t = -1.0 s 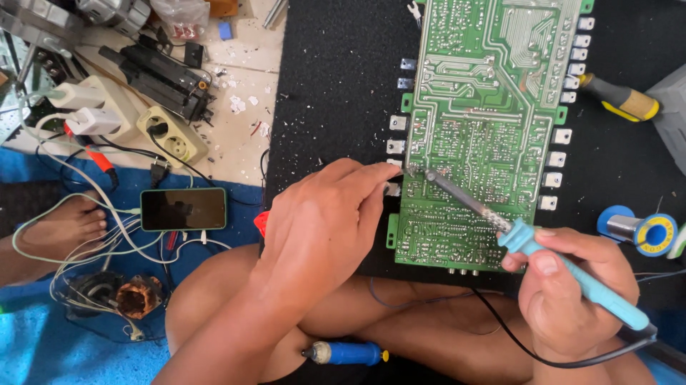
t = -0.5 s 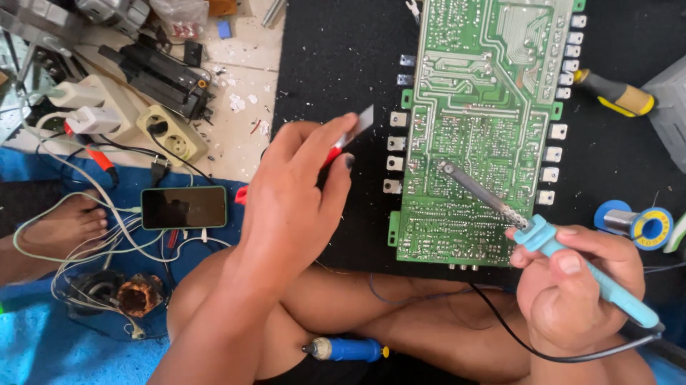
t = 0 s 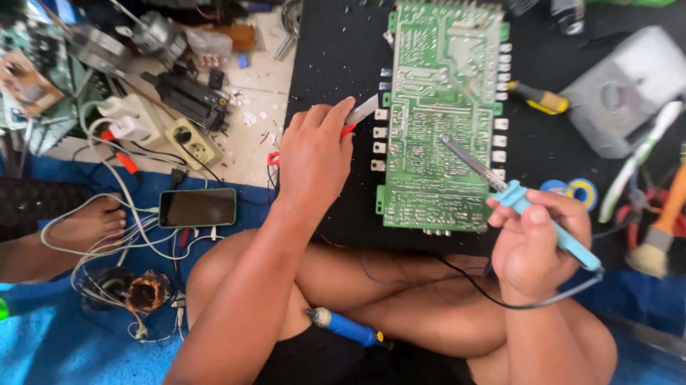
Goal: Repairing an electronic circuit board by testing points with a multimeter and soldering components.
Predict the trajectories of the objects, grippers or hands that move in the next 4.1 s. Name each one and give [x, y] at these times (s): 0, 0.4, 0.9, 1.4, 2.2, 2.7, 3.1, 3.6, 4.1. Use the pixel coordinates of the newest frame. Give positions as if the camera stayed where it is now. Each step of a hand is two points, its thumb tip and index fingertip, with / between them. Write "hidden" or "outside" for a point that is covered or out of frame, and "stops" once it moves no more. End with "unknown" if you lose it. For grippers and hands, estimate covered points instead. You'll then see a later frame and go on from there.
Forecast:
light blue soldering iron: [520, 201] [493, 260] [437, 345] outside [201, 16] [229, 36] [242, 51] [276, 88] [276, 88]
red utility knife: [327, 137] [314, 108] [314, 108] [314, 108] [314, 108] [314, 108] [314, 108] [310, 115] [495, 179]
large green circuit board: [442, 115] [442, 115] [442, 115] [442, 115] [442, 115] [442, 115] [442, 115] [442, 115] [411, 64]
left hand: [345, 137]/[350, 100] [430, 242]/[435, 213] [404, 274]/[398, 254] [66, 203]/[4, 188] [211, 39]/[209, 15] [240, 62]/[237, 43] [247, 61]/[241, 66] [315, 153]/[295, 124] [360, 145]/[333, 118]
right hand: [537, 211]/[537, 200] [440, 243]/[470, 221] [413, 357]/[417, 260] [551, 252]/[623, 231] [567, 173]/[606, 149] [540, 175]/[572, 153] [537, 177]/[563, 155] [475, 187]/[484, 173] [474, 179]/[484, 162]

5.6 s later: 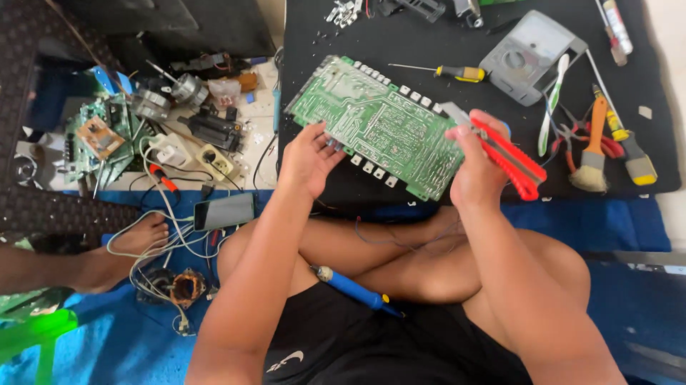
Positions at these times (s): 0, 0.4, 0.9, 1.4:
red utility knife: [501, 152] [513, 189] [475, 227] [451, 223]
large green circuit board: [377, 126] [378, 140] [387, 139] [386, 142]
left hand: [321, 120]/[328, 124] [328, 172]/[327, 162] [372, 203]/[374, 194] [376, 207]/[381, 203]
right hand: [460, 129]/[476, 114] [455, 165]/[473, 151] [429, 203]/[440, 189] [415, 207]/[424, 195]

